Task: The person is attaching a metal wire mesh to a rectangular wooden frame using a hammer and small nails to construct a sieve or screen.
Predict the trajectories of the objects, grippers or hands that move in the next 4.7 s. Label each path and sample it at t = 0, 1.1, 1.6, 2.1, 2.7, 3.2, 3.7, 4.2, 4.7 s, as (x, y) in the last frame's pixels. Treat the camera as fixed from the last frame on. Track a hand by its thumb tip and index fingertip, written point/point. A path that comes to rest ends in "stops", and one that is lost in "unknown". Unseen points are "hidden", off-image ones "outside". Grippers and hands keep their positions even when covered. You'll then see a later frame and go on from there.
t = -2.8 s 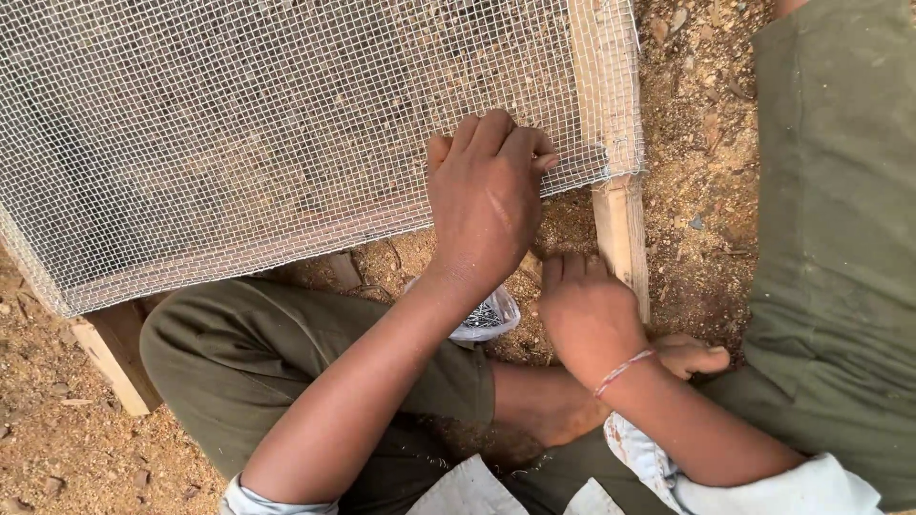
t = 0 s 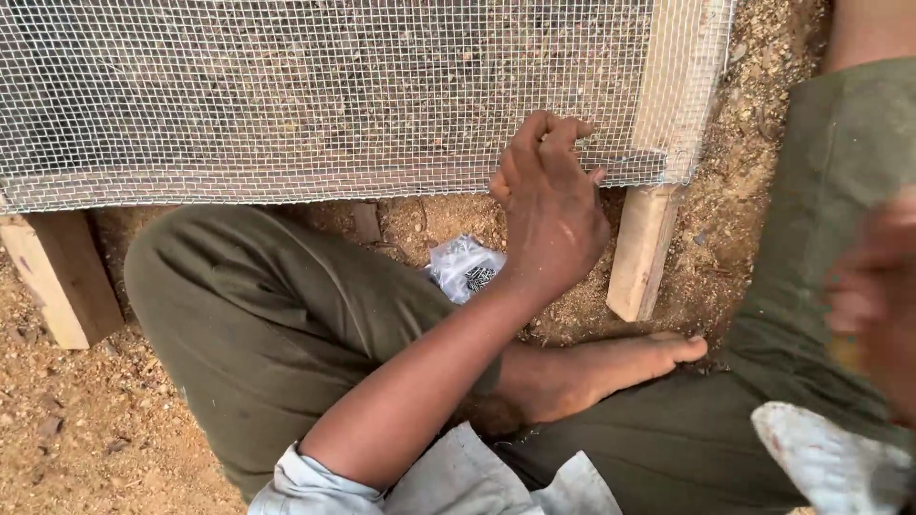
ball-peen hammer with wooden handle: hidden hidden (867, 217) (693, 287) (622, 301) (619, 293) (621, 275) stops
left hand: (589, 172)/(583, 118) (576, 178)/(570, 119) (577, 201)/(578, 134) (531, 307)/(542, 284) (495, 306)/(496, 293) (495, 313)/(504, 290) (502, 131)/(510, 116) (493, 121)/(498, 111) (487, 138)/(498, 123)

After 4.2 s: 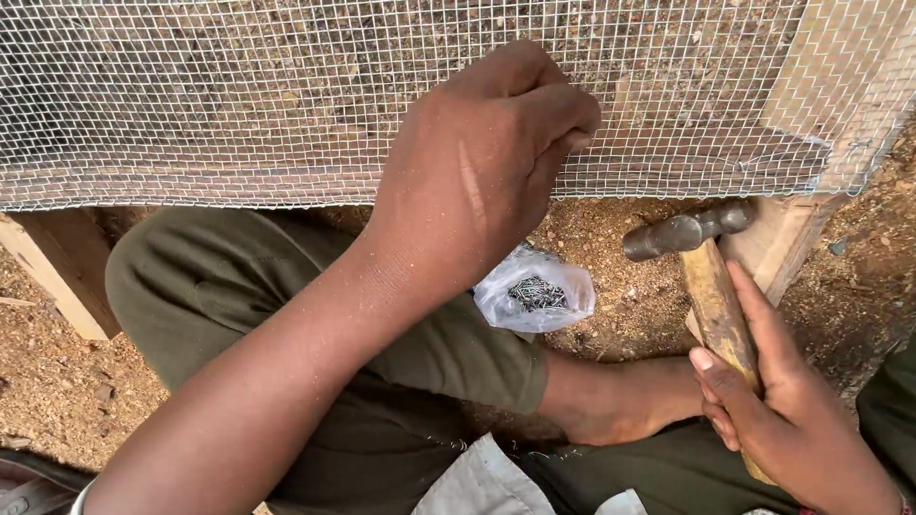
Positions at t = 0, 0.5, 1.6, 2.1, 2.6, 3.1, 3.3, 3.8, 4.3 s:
ball-peen hammer with wooden handle: (717, 308) (713, 305) (784, 318) (727, 218) (742, 224) (764, 246) (795, 228) (889, 174) outside
left hand: (574, 129)/(583, 115) (561, 150)/(581, 129) (564, 172)/(574, 146) (568, 179)/(581, 144) (562, 189)/(594, 150) (560, 184)/(592, 147) (549, 187)/(579, 133) (558, 183)/(527, 138) (552, 184)/(522, 136)
right hand: (699, 369)/(735, 288) (696, 370)/(738, 285) (741, 414)/(837, 271) (700, 338)/(773, 168) (730, 343)/(790, 195) (732, 356)/(795, 208) (763, 336)/(873, 173) (780, 349)/(911, 181) (809, 286)/(859, 128)

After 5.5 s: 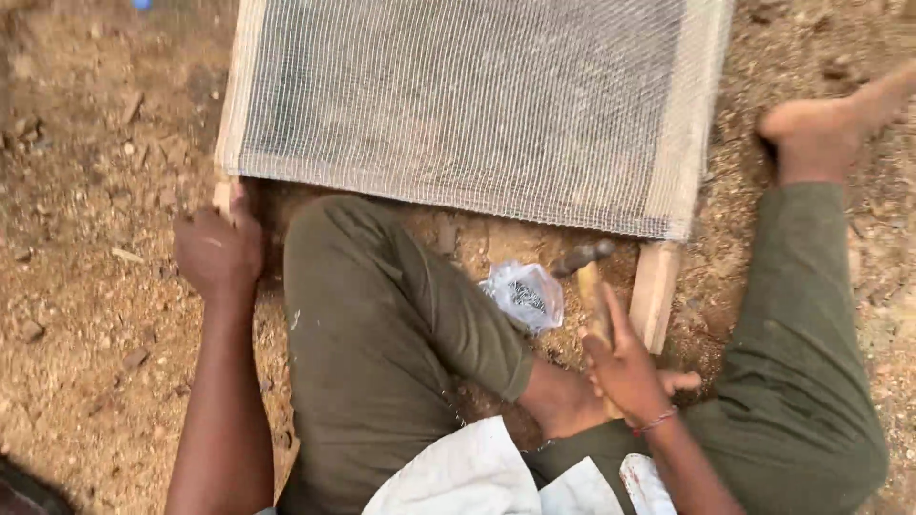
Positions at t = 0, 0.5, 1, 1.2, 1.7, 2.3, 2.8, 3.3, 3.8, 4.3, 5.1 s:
ball-peen hammer with wooden handle: (594, 308) (604, 327) (606, 328) (575, 349) (604, 304) (599, 309) (604, 317) (599, 308) (594, 297) (598, 312) (595, 305)
wooden frame with wire mesh: (477, 93) (501, 78) stops
left hand: (239, 210)/(210, 222) (486, 298)/(494, 281) (536, 319)/(532, 320) (497, 335)/(496, 329) (550, 231)/(560, 208) (504, 166)/(517, 168) (499, 162)/(507, 158) (496, 181)/(502, 167) (498, 158)/(499, 158) (504, 165)/(504, 156) (506, 171)/(506, 164)
right hand: (583, 339)/(605, 283) (592, 349)/(611, 303) (626, 318)/(626, 284) (912, 119)/(852, 147) (639, 286)/(646, 264) (591, 321)/(603, 303) (602, 341)/(614, 312) (592, 325)/(605, 301) (586, 312)/(601, 295) (593, 330)/(606, 308) (588, 322)/(603, 302)

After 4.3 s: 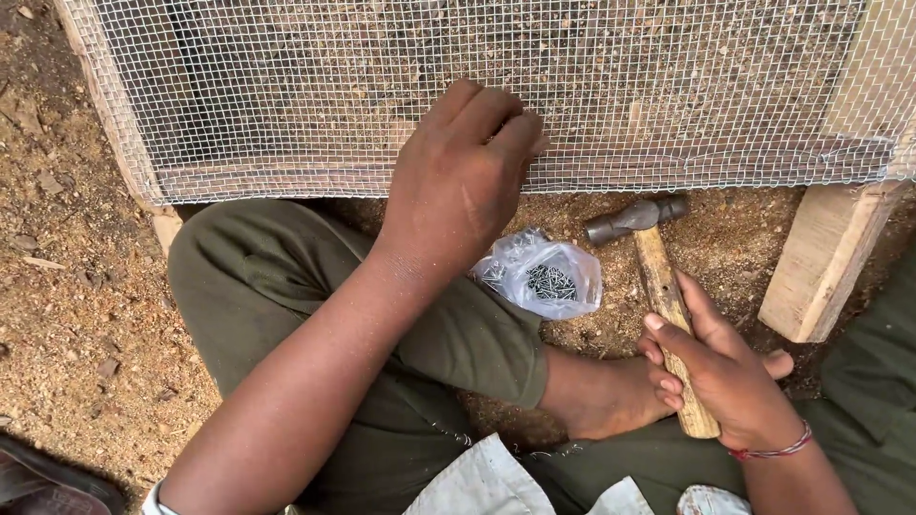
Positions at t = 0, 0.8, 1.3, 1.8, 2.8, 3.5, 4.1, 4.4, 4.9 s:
ball-peen hammer with wooden handle: (663, 289) (661, 287) (659, 286) (669, 295) (770, 287) (630, 300) (869, 241) (741, 297) outside
left hand: (530, 144)/(530, 127) (534, 150)/(534, 136) (539, 149)/(517, 147) (545, 156)/(541, 151) (550, 160)/(551, 118) (516, 160)/(471, 116) (509, 173)/(514, 124) (500, 171)/(492, 107) (499, 159)/(495, 115)
right hand: (654, 327)/(673, 274) (650, 324)/(670, 270) (650, 323)/(667, 267) (653, 325)/(670, 265) (716, 358)/(782, 223) (668, 332)/(713, 181) (755, 333)/(804, 247) (705, 353)/(756, 208) outside

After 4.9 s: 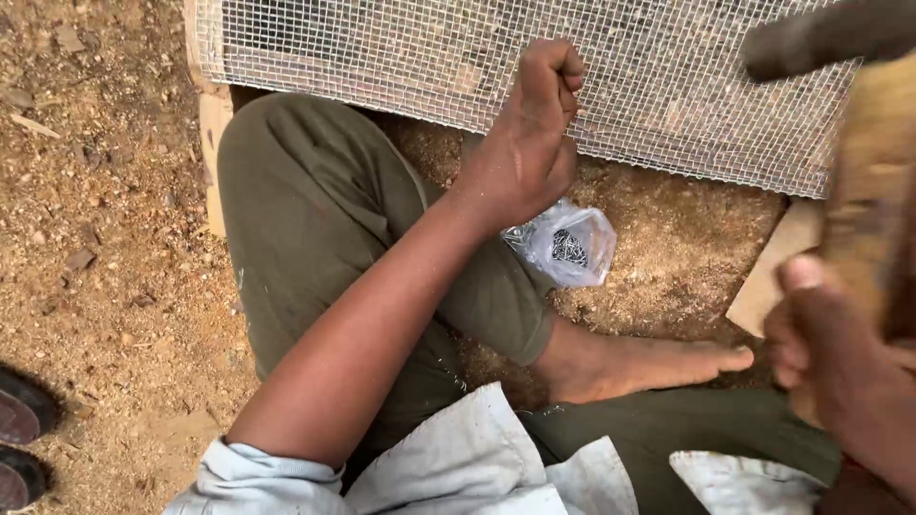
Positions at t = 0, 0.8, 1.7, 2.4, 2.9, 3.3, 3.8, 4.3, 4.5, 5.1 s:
ball-peen hammer with wooden handle: (873, 193) (674, 214) (696, 326) (698, 314) (704, 331) (720, 312) stops
left hand: (555, 124)/(583, 74) (560, 124)/(582, 79) (559, 158)/(591, 121) (571, 287)/(568, 280) (570, 293)/(567, 290) (568, 331)/(599, 318) (479, 99)/(498, 85) (504, 70)/(507, 70) (502, 75)/(494, 81) (481, 85)/(484, 85)
right hand: (865, 282)/(877, 237) (675, 275)/(716, 173) (660, 348)/(725, 284) (660, 342)/(705, 280) (686, 315)/(766, 265) (788, 46)/outside (614, 191)/(693, 111) (578, 232)/(622, 171) (579, 230)/(619, 172) (602, 235)/(652, 170)

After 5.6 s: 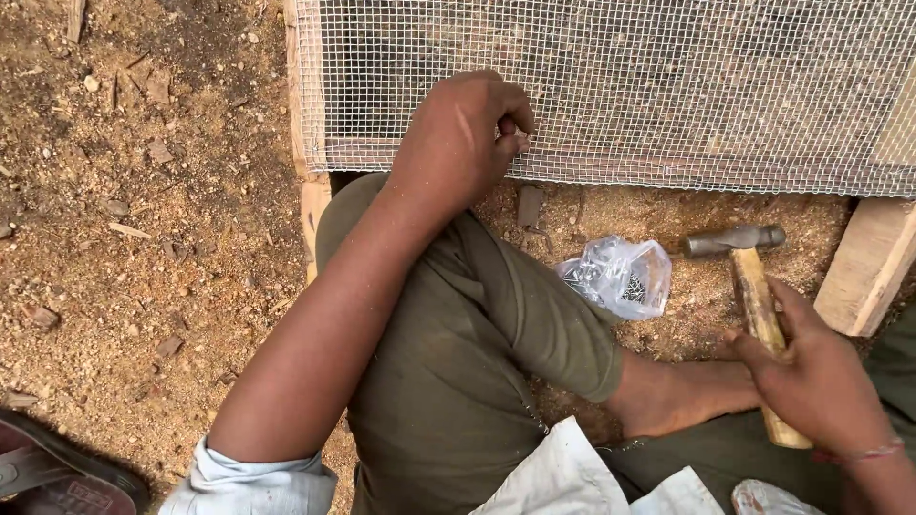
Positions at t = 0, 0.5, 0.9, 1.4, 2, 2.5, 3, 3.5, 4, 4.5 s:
ball-peen hammer with wooden handle: (759, 312) (625, 152) (650, 145) (635, 159) (686, 194) (694, 183) (698, 176) (701, 188) (689, 197) (683, 179)
left hand: (523, 135)/(518, 132) (520, 141)/(507, 92) (526, 139)/(506, 90) (528, 139)/(508, 84) (506, 133)/(514, 116) (519, 132)/(523, 92) (512, 122)/(516, 110) (520, 134)/(518, 114) (529, 146)/(517, 127) (521, 151)/(534, 108)
right hand: (729, 336)/(773, 274) (636, 223)/(638, 107) (654, 225)/(653, 112) (636, 231)/(635, 116) (667, 247)/(698, 148) (661, 233)/(686, 138) (663, 226)/(690, 136) (669, 235)/(702, 143) (662, 243)/(698, 155) (646, 222)/(680, 141)

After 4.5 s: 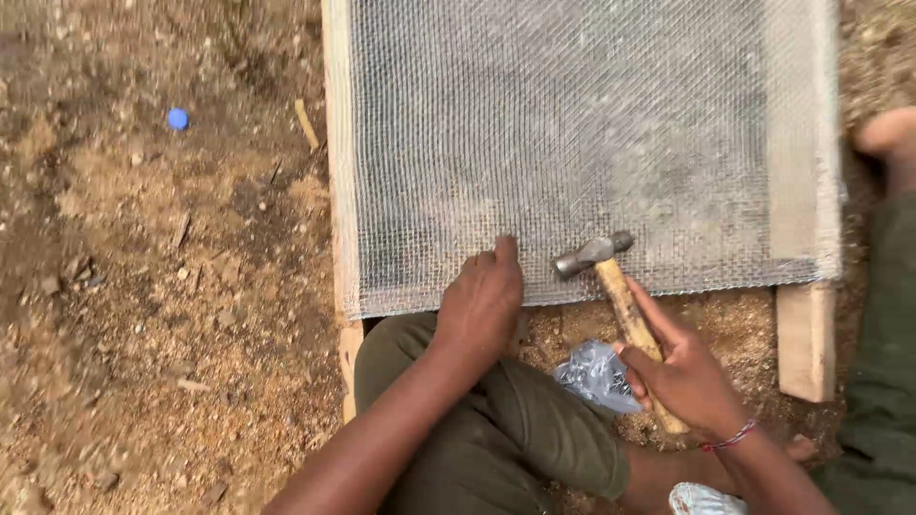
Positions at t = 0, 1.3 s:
right hand: (612, 352)/(626, 281) (623, 406)/(647, 313)

